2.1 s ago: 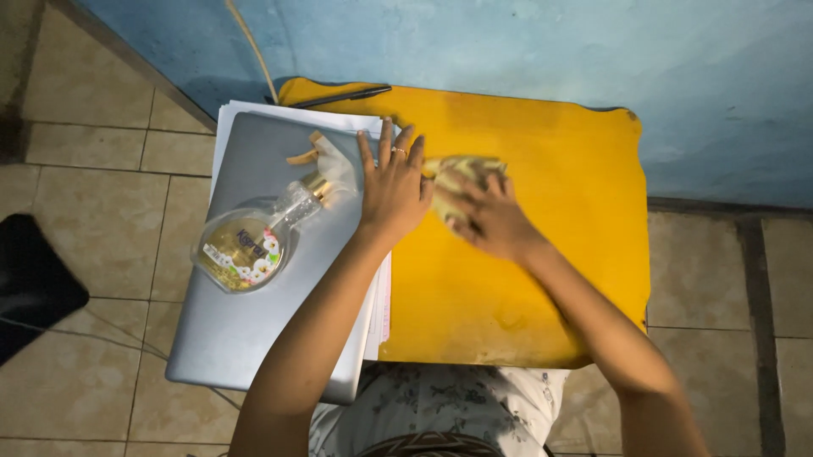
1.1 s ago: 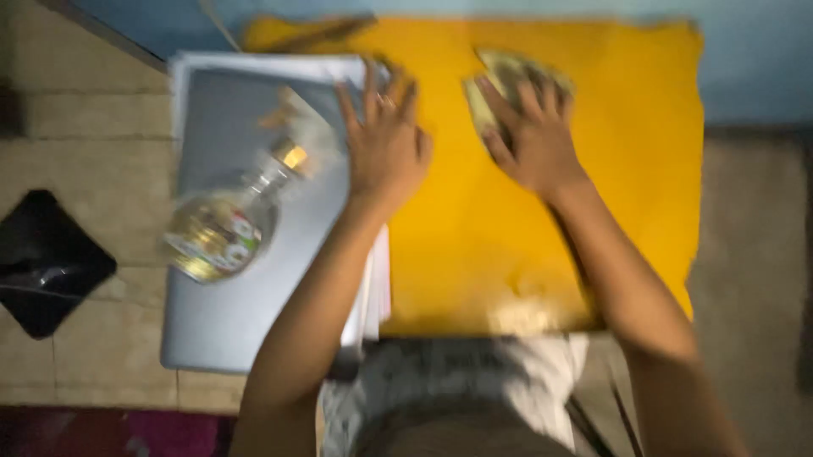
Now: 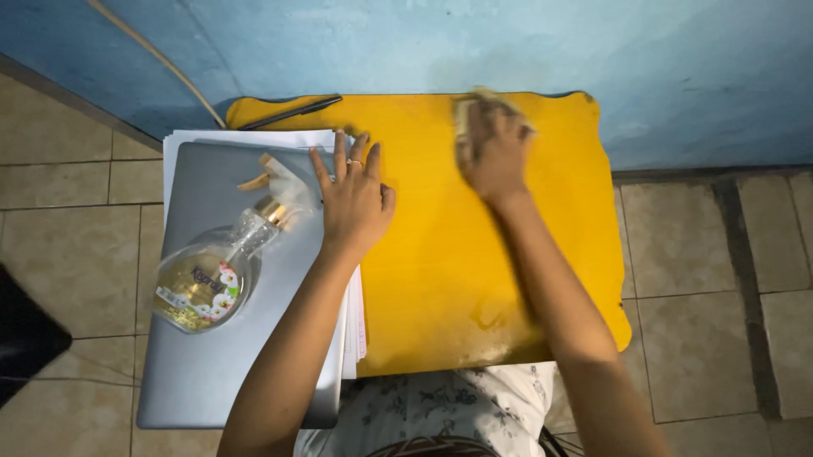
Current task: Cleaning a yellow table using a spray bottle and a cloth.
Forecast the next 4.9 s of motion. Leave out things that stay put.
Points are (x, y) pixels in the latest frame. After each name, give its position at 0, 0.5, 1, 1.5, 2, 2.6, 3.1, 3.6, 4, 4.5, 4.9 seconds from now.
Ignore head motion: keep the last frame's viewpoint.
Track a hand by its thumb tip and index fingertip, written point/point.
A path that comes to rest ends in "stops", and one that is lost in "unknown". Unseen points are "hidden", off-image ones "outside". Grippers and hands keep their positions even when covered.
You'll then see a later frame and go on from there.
pale yellow cloth: (490, 124) (491, 125) (465, 186) (553, 125) (457, 183) (469, 119) (441, 146) (482, 139) (457, 196) (506, 122) (538, 121)
right hand: (462, 143)/(474, 103) (463, 143)/(474, 100) (449, 223)/(442, 182) (521, 141)/(535, 101) (437, 220)/(432, 175) (442, 137)/(453, 95) (423, 182)/(416, 143) (459, 174)/(454, 134) (447, 235)/(432, 197) (481, 144)/(485, 105) (508, 144)/(521, 106)

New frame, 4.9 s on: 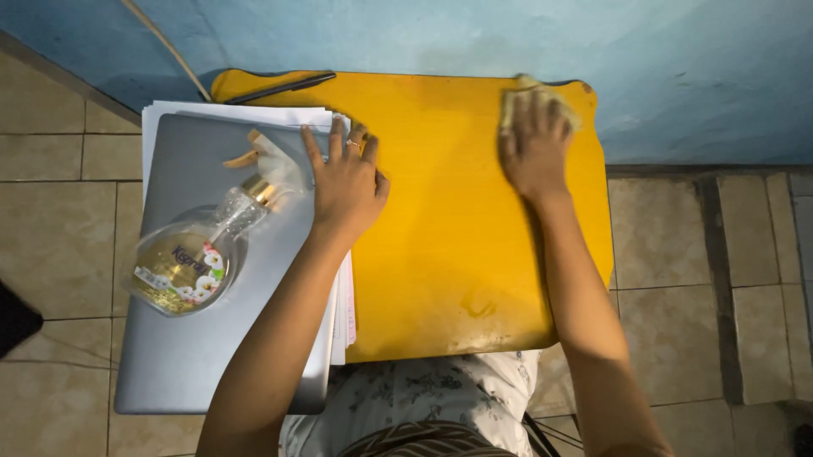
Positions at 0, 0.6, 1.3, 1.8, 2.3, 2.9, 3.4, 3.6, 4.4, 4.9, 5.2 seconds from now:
pale yellow cloth: (537, 110) (542, 110) (513, 119) (465, 124) (432, 107) (481, 138) (573, 113) (575, 118) (570, 109) (436, 130) (431, 110)
right hand: (506, 133)/(522, 94) (506, 132)/(536, 89) (482, 138)/(499, 96) (448, 150)/(455, 110) (419, 134)/(407, 99) (461, 170)/(460, 132) (541, 131)/(560, 95) (540, 134)/(562, 102) (545, 123)/(555, 92) (426, 157)/(412, 123) (417, 134)/(408, 97)

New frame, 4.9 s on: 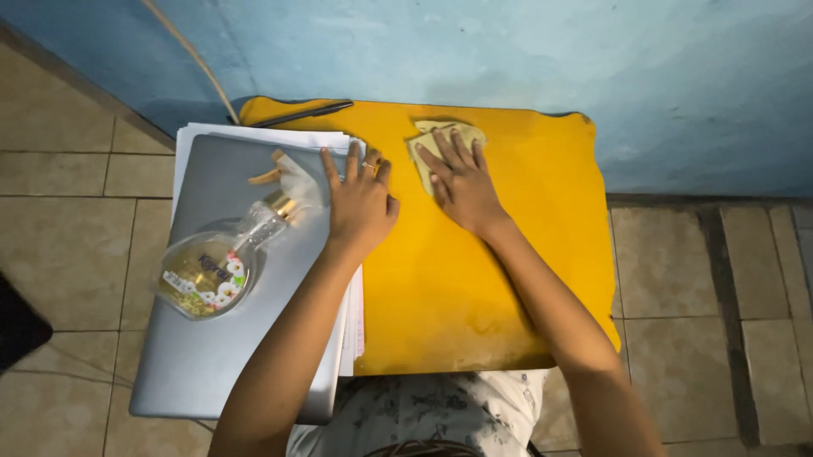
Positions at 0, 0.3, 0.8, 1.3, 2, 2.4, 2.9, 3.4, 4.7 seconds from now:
pale yellow cloth: (445, 151) (440, 133) (500, 127) (425, 135) (432, 210) (556, 143) (454, 186) (555, 143) (516, 174)
right hand: (435, 176)/(421, 145) (426, 155)/(418, 121) (477, 137)/(481, 107) (415, 155)/(406, 124) (436, 243)/(408, 210) (533, 170)/(543, 134) (445, 219)/(433, 179) (528, 166)/(546, 129) (531, 173)/(542, 136)

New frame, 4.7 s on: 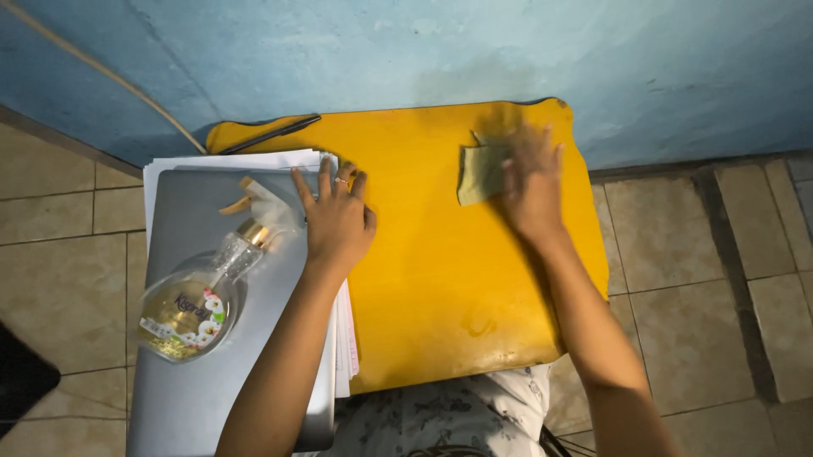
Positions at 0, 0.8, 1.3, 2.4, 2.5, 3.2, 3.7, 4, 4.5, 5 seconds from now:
pale yellow cloth: (489, 171) (544, 136) (437, 183) (407, 155) (420, 169) (467, 176) (534, 137) (523, 151) (514, 142) (472, 169)
right hand: (504, 169)/(510, 130) (521, 149)/(530, 117) (429, 211)/(418, 175) (396, 184)/(384, 149) (410, 200)/(397, 162) (455, 208)/(446, 171) (506, 160)/(514, 124) (499, 173)/(507, 138) (494, 164)/(495, 131) (458, 196)/(452, 164)

